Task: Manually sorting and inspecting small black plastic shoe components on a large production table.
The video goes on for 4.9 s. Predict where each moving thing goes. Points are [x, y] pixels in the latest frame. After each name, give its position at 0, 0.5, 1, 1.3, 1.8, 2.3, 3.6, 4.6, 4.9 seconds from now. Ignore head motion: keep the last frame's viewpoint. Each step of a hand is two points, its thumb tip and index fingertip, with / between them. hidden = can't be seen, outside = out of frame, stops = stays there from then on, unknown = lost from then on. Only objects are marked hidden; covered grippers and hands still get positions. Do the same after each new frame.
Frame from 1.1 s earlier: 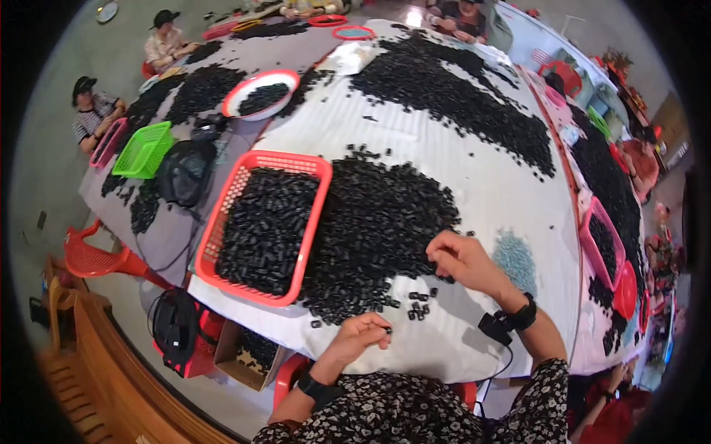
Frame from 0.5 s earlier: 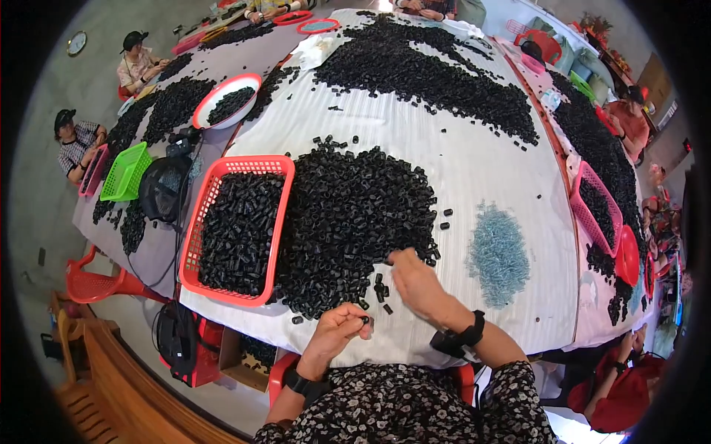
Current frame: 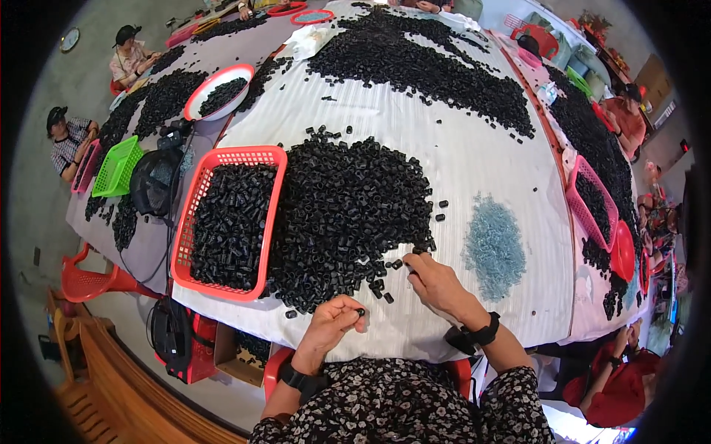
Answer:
small black plastic piece: hidden hidden [382, 288] [373, 300] [373, 305] [374, 312] hidden hidden hidden
right hand: [414, 277]/[409, 263] [395, 271]/[392, 268] [380, 296]/[374, 294] [379, 303]/[368, 293] [378, 305]/[376, 296] [378, 313]/[375, 311] [364, 315]/[365, 309] [410, 276]/[417, 270] [412, 287]/[411, 280]

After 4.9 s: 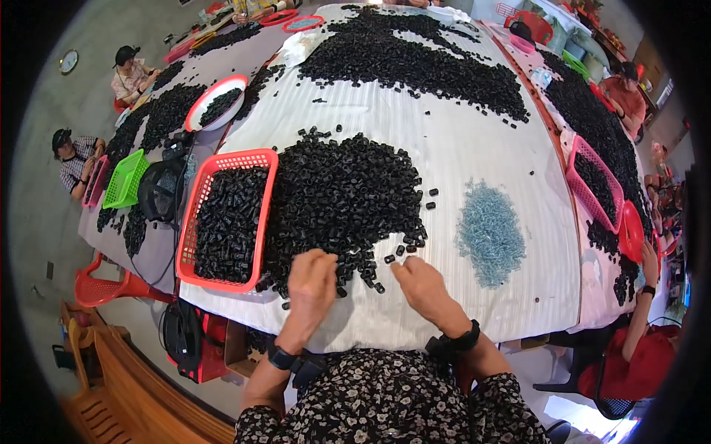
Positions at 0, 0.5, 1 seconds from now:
left hand: [330, 264]/[332, 257] [384, 265]/[386, 260] [367, 273]/[367, 262]

